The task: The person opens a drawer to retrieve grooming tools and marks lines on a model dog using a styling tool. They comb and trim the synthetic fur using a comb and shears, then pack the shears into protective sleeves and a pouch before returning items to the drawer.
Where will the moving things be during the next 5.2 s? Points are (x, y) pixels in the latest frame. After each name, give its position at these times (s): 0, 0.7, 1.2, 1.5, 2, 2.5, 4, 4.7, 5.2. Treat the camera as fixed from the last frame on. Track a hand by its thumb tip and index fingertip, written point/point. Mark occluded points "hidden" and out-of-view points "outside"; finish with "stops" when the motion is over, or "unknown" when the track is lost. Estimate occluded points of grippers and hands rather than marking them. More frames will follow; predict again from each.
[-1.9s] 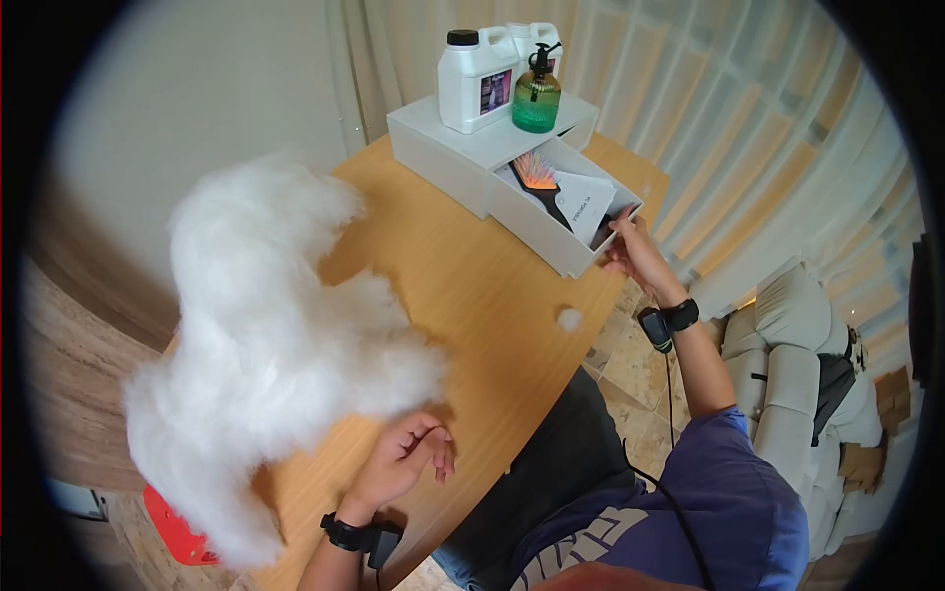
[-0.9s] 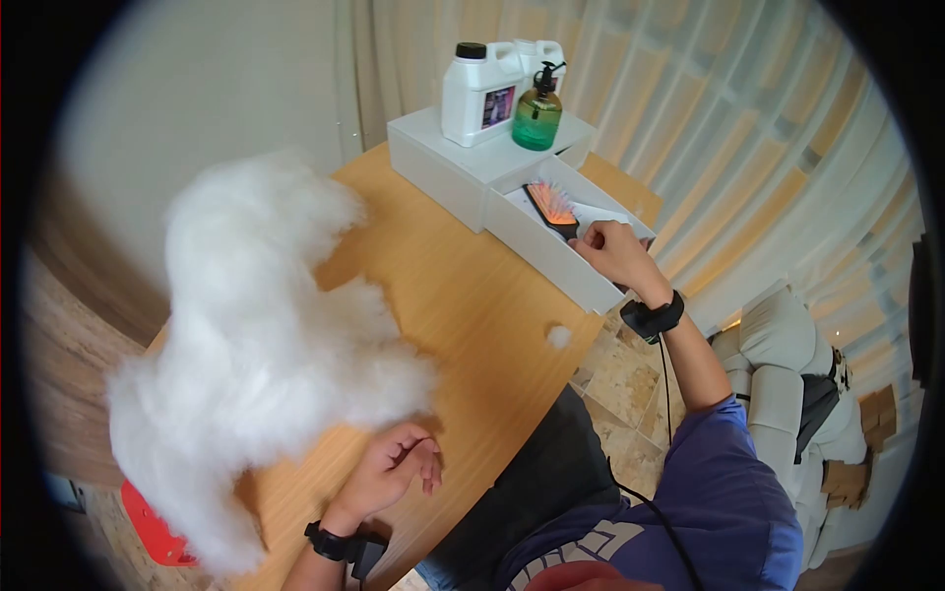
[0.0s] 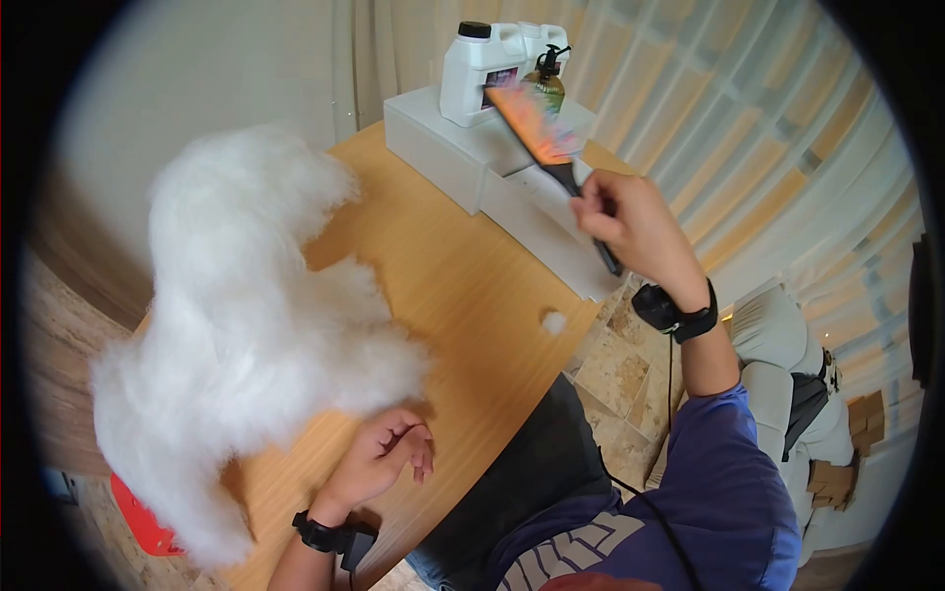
orange and black paddle brush: (549, 152) (382, 265) (391, 267) stops
stack of white papers: (586, 209) (586, 209) (586, 209) (586, 209) (586, 209) (574, 208) (578, 128) (455, 225) (455, 225)
right hand: (572, 206)/(606, 215) (411, 295)/(429, 288) (429, 285)/(458, 271) (537, 224)/(566, 224) (584, 237)/(612, 234) (591, 240)/(619, 192) (625, 174)/(636, 156) (501, 266)/(533, 288) (582, 238)/(608, 209)

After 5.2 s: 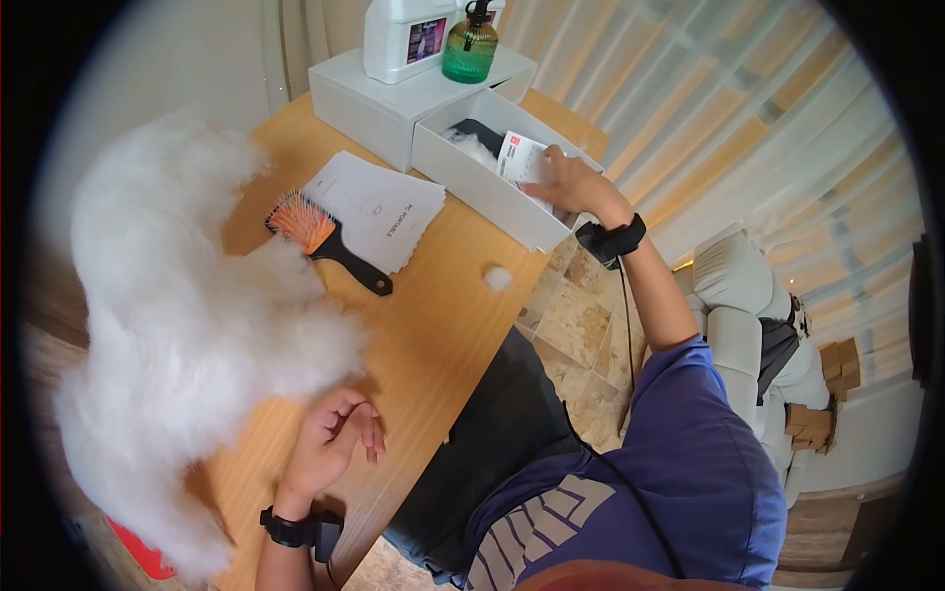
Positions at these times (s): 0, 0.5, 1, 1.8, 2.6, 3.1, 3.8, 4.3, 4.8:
printed form with red logo: (524, 163) (579, 70) (386, 215) (393, 244) stops
large wad of white fluff: (471, 148) (471, 148) (471, 148) (524, 188) (481, 265) (553, 152) (546, 141) (503, 261) (502, 265)
right hand: (522, 187)/(550, 155) (599, 80)/(628, 53) (416, 218)/(369, 195) (501, 194)/(459, 172) (481, 293)/(476, 267) (566, 138)/(558, 103) (546, 142)/(543, 108) (522, 289)/(504, 264) (517, 282)/(498, 262)

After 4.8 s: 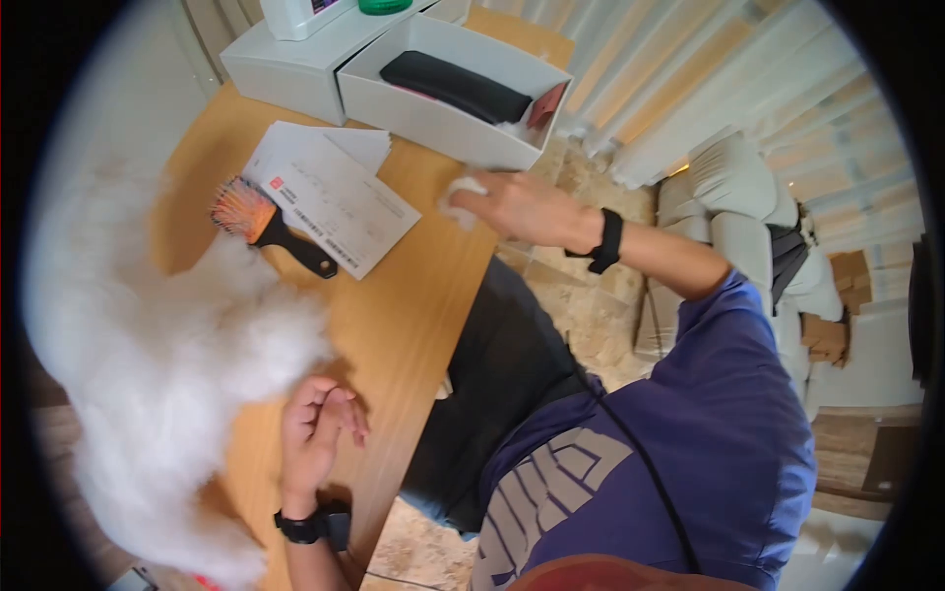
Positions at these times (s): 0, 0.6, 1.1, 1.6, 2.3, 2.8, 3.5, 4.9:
large wad of white fluff: (465, 201) (508, 120) (488, 79) (567, 24) (540, 35) (538, 36) (517, 38) hidden
left hand: (338, 390)/(346, 396) (338, 390)/(349, 397) (338, 393)/(350, 399) (337, 394)/(349, 397) (338, 391)/(348, 395) (341, 388)/(350, 393) (338, 390)/(348, 395) (337, 406)/(346, 415)
right hand: (484, 217)/(457, 200) (521, 132)/(498, 107) (502, 90)/(488, 77) outside (531, 37)/(541, 16) (524, 32)/(531, 38) (511, 32)/(528, 44) (456, 104)/(451, 82)

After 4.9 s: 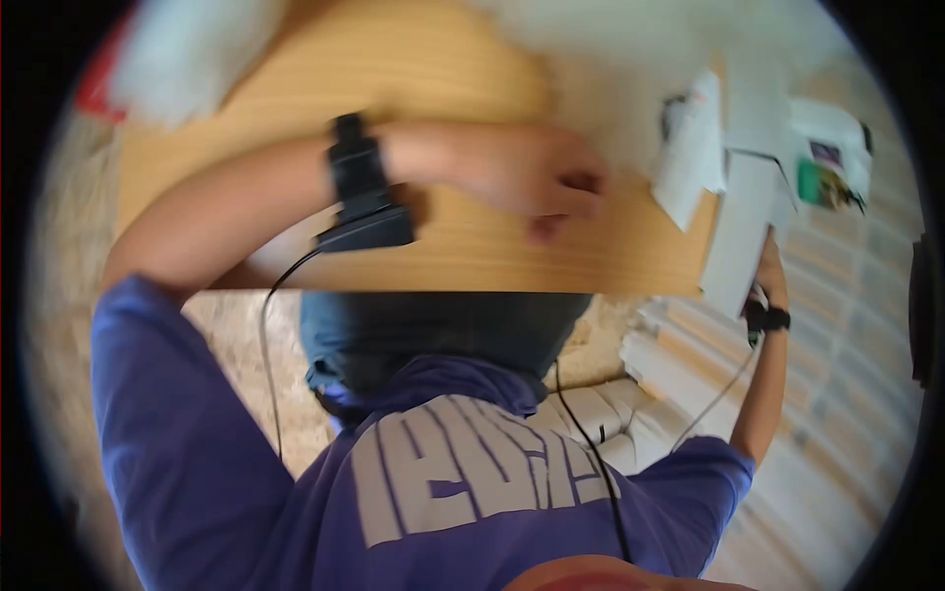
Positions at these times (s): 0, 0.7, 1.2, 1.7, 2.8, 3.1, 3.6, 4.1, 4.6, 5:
black zippered pouch: hidden (852, 280) (723, 151) (721, 155) (677, 120) (610, 107) (562, 116) (596, 119) (608, 115) (603, 86)
fluffy white model dog: (591, 37) (591, 37) (591, 37) (591, 37) (591, 37) (591, 37) (591, 37) (591, 37) outside hidden
left hand: (596, 206)/(568, 212) (601, 220)/(592, 222) (621, 203)/(625, 159) (622, 210)/(628, 181) (584, 196)/(586, 171) (434, 132)/(427, 99) (385, 68)/(402, 23) unknown
right hand: (740, 237)/(748, 226) (846, 294)/(859, 286) (739, 183)/(721, 111) (772, 166)/(752, 98) (737, 146)/(754, 74) (711, 170)/(737, 121) (652, 223)/(652, 201) (641, 139)/(627, 130) (643, 112)/(631, 111) (669, 99)/(666, 93)

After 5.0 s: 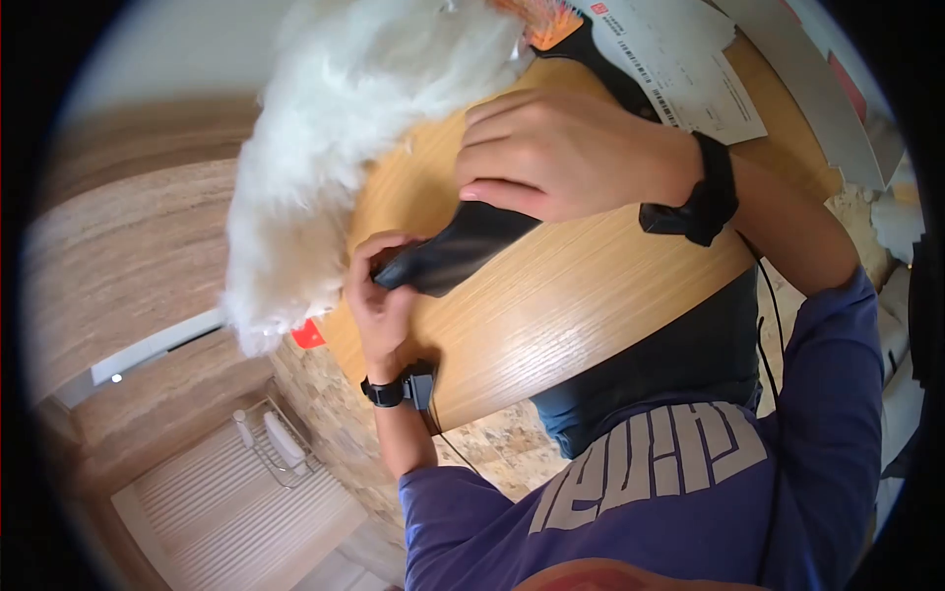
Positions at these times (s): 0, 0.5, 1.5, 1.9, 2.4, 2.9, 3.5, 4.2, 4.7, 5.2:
black zippered pouch: (458, 247) (456, 276) (370, 282) (360, 267) (424, 278) (401, 273) (416, 279) (387, 233) (387, 251) (403, 250)
left hand: (397, 273)/(389, 234) (450, 285)/(432, 253) (400, 261)/(387, 252) (357, 263)/(381, 280) (415, 271)/(404, 265) (387, 272)/(381, 265) (408, 276)/(405, 265) (324, 267)/(337, 245) (359, 267)/(359, 238) (387, 289)/(356, 238)
right hand: (479, 198)/(482, 182) (476, 263)/(478, 249) (380, 291)/(366, 284) (390, 258)/(401, 233) (384, 299)/(391, 275) (385, 267)/(414, 253) (402, 281)/(417, 269) (415, 145)/(420, 137) (444, 237)/(447, 243) (445, 226)/(412, 221)

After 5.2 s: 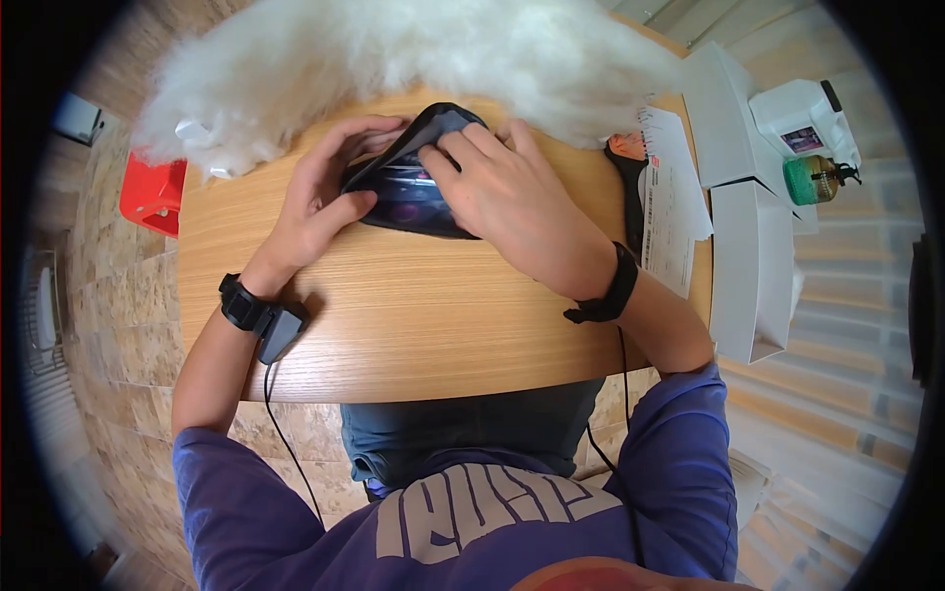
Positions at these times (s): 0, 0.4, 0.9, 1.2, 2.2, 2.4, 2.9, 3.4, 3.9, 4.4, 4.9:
black zippered pouch: (418, 174) (418, 179) (403, 170) (436, 183) (410, 202) (401, 206) (431, 201) (441, 205) (409, 224) (411, 213) (428, 204)
bunch of purple-handled shears in clear sleeves: (409, 180) (417, 181) (443, 119) (509, 77) (494, 164) stops
pink-ringed shears in clear sleeve: hidden hidden hidden (436, 186) (436, 186) (420, 213) (445, 105) (508, 139) (484, 139) stops
purple-handled shears in clear sleeve: hidden hidden hidden hidden hidden hidden hidden hidden (401, 252) (425, 165) (558, 75)
metal grooming comb: hidden hidden hidden (410, 124) (391, 142) (404, 124) (436, 174) (439, 137) (433, 129) (425, 104) (413, 149)
left hand: (370, 195)/(398, 123) (366, 148)/(392, 135) (342, 136)/(369, 127) (399, 189)/(398, 145) (345, 148)/(354, 155) (360, 152)/(371, 145) (341, 143)/(382, 149) (369, 151)/(374, 170) (382, 201)/(402, 157) (349, 169)/(380, 158) (336, 167)/(361, 172)
right hand: (459, 189)/(448, 160) (447, 198)/(450, 161) (446, 149)/(461, 132) (475, 89)/(478, 105) (492, 145)/(506, 131) (425, 211)/(428, 186) (468, 135)/(471, 135) (531, 129)/(545, 126) (434, 252)/(426, 229) (448, 192)/(450, 170) (568, 83)/(569, 77)

